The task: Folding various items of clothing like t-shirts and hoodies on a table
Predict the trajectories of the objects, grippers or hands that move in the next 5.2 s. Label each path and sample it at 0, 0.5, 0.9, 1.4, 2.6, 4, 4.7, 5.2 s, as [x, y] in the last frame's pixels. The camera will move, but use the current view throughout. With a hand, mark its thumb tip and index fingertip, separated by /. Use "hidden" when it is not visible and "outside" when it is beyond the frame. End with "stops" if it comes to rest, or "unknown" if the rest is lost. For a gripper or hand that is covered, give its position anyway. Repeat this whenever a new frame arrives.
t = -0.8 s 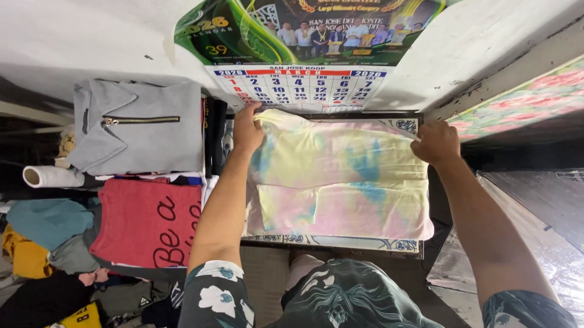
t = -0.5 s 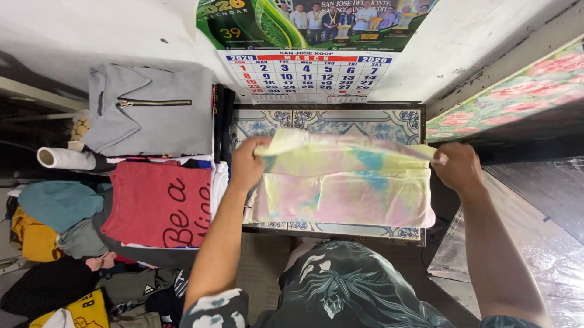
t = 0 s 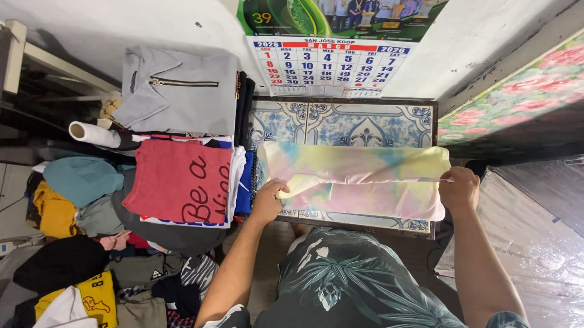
left hand: [281, 199]/[290, 191] [281, 213]/[293, 210] [291, 216]/[295, 218] [280, 161]/[263, 148] [297, 165]/[279, 148] [329, 191]/[328, 168] [336, 196]/[340, 185] [305, 200]/[290, 182]
right hand: [444, 184]/[442, 180] [428, 198]/[422, 192] [307, 194]/[302, 175] [312, 175]/[319, 158] [419, 185]/[433, 182] [452, 162]/[453, 168] [423, 199]/[427, 198] [434, 183]/[426, 190]

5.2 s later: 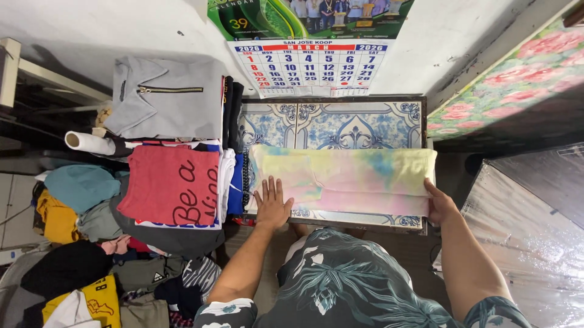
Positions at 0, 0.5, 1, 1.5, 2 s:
pastel tie-dye shirt: [341, 180] [328, 181] [317, 180] [319, 178] [350, 176]
left hand: [294, 199]/[279, 181] [308, 199]/[299, 176] [293, 206]/[284, 182] [287, 208]/[281, 184] [303, 203]/[298, 180]
right hand: [424, 177]/[416, 184] [377, 186]/[384, 180] [346, 170]/[361, 150] [342, 172]/[353, 154] [409, 178]/[423, 178]

